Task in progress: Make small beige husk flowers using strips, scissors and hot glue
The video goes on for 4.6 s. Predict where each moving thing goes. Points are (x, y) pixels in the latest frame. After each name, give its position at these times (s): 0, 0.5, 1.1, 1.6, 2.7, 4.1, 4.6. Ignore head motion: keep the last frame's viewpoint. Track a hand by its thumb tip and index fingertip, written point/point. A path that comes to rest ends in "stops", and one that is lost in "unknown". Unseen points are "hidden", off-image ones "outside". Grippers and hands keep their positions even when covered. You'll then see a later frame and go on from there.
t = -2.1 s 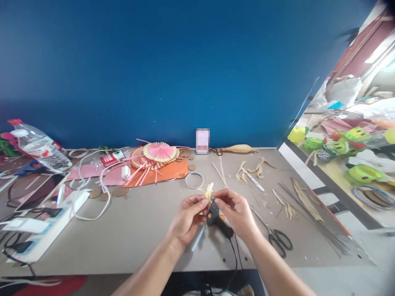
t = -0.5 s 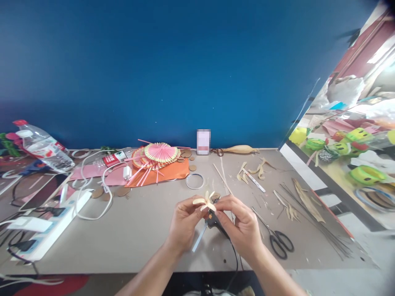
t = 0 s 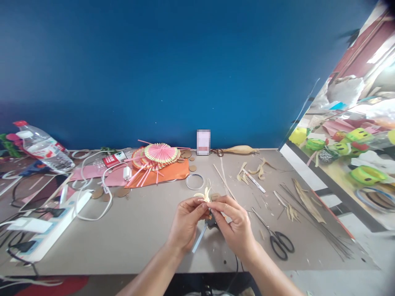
beige husk flower on a stem: (207, 197) (212, 205) (215, 206) (216, 210) (210, 206) (214, 215) (213, 216)
left hand: (208, 204)/(207, 206) (210, 208)/(212, 209) (215, 212)/(216, 214) (216, 215)/(217, 219) (214, 210)/(215, 215) (210, 216)/(217, 216) (213, 216)/(215, 224)
right hand: (216, 212)/(206, 207) (210, 214)/(207, 216) (210, 217)/(207, 224) (212, 219)/(208, 225) (211, 213)/(210, 220) (219, 210)/(219, 217) (220, 213)/(223, 216)

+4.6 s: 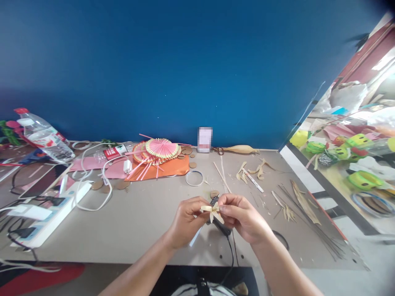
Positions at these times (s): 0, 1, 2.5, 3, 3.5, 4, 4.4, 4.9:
beige husk flower on a stem: (213, 211) (215, 214) (211, 200) (209, 198) (209, 199) (208, 201) (206, 193) (201, 186)
left hand: (212, 212)/(214, 219) (210, 214)/(215, 222) (208, 202)/(209, 210) (208, 202)/(210, 203) (207, 202)/(210, 202) (201, 201)/(205, 199) (204, 196)/(206, 197) (206, 191)/(206, 197)
right hand: (220, 208)/(223, 212) (222, 209)/(222, 209) (220, 207)/(223, 211) (210, 205)/(206, 213) (211, 207)/(204, 214) (206, 208)/(192, 212) (199, 218)/(188, 227) (208, 208)/(207, 201)

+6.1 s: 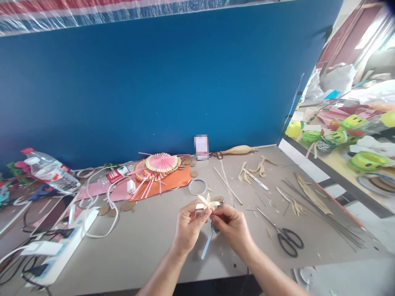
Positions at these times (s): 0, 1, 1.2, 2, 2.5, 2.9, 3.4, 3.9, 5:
beige husk flower on a stem: (207, 204) (209, 203) (209, 203) (210, 206) (211, 197) (214, 193) (209, 197) (217, 206) (210, 199)
left hand: (210, 210)/(212, 214) (211, 209)/(214, 213) (213, 209)/(214, 215) (212, 212)/(214, 217) (214, 211)/(214, 210) (203, 202)/(209, 208) (213, 209)/(215, 213) (215, 213)/(217, 216) (212, 209)/(213, 210)
right hand: (212, 215)/(209, 218) (211, 219)/(209, 223) (211, 219)/(208, 223) (213, 221)/(210, 224) (214, 216)/(214, 221) (216, 212)/(217, 217) (211, 215)/(212, 220) (216, 213)/(218, 216) (218, 214)/(214, 210)

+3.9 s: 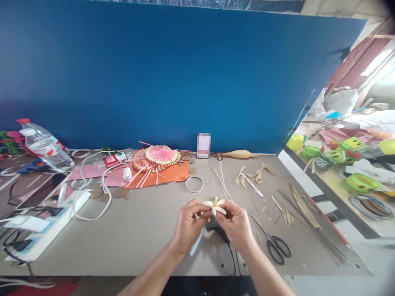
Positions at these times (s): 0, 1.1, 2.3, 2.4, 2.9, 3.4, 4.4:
beige husk flower on a stem: (215, 206) (208, 198) (210, 200) (209, 202) (209, 209) (212, 217) (214, 225)
left hand: (211, 211)/(213, 215) (208, 208)/(209, 209) (211, 214)/(210, 209) (211, 213)/(210, 212) (209, 213)/(210, 214) (211, 220)/(209, 224) (214, 228)/(211, 234)
right hand: (213, 212)/(214, 215) (214, 213)/(210, 209) (210, 210)/(209, 213) (208, 210)/(208, 215) (215, 214)/(215, 216) (213, 220)/(214, 223) (219, 223)/(218, 228)

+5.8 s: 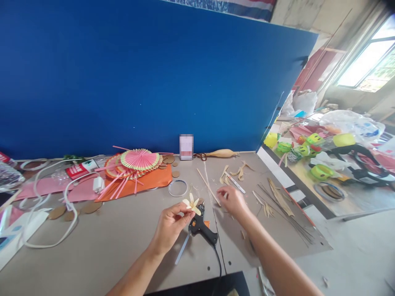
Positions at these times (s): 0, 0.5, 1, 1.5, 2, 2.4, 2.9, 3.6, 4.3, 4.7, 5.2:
beige husk flower on a stem: (192, 206) (190, 199) (186, 193) (187, 189) (189, 188) (190, 188) (188, 170) (194, 172) stops
beige husk flower on a stem: (225, 179) (224, 176) (224, 174) (215, 170) (199, 182) (199, 183) (213, 171) (210, 178) (210, 168) (214, 167) (210, 173)
short beige husk strip: (225, 170) (215, 166) stops
left hand: (193, 214)/(193, 217) (190, 206)/(190, 209) (189, 201)/(188, 203) (190, 195)/(189, 196) (192, 193)/(192, 195) (193, 193)/(193, 195) (190, 179)/(190, 180) (195, 180)/(194, 183) (194, 179)/(195, 181) (190, 176)/(191, 177) (192, 173)/(194, 174)
right hand: (219, 195)/(217, 194) (220, 172)/(221, 173) (226, 181)/(227, 181) (213, 178)/(214, 181) (195, 191)/(196, 192) (195, 192)/(196, 193) (213, 180)/(213, 181) (218, 186)/(216, 186) (209, 177)/(211, 176) (210, 175)/(213, 176) (205, 174)/(205, 173)

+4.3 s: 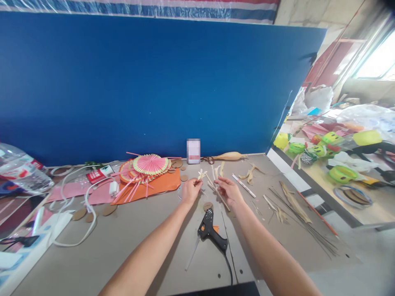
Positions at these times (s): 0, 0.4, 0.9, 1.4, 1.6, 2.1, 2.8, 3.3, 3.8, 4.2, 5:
beige husk flower on a stem: (217, 172) (221, 171) (217, 176) (218, 174) (215, 171) hidden hidden (211, 173) (209, 178) stops
light blue ribbon bundle: hidden hidden hidden hidden hidden hidden (272, 204) (272, 204) (272, 204) (272, 204) (261, 176)
left hand: (202, 182)/(203, 184) (198, 180)/(199, 181) (199, 177)/(201, 177) (198, 176)/(200, 177) (199, 177)/(198, 178) (197, 177)/(197, 177) (197, 179)/(197, 179) (198, 181)/(197, 183) (201, 185)/(199, 188) (199, 187)/(197, 191) (171, 205)/(170, 211)
right hand: (217, 181)/(219, 180) (218, 179)/(221, 180) (212, 178)/(213, 177) (213, 178)/(213, 176) (212, 174)/(212, 175) unknown

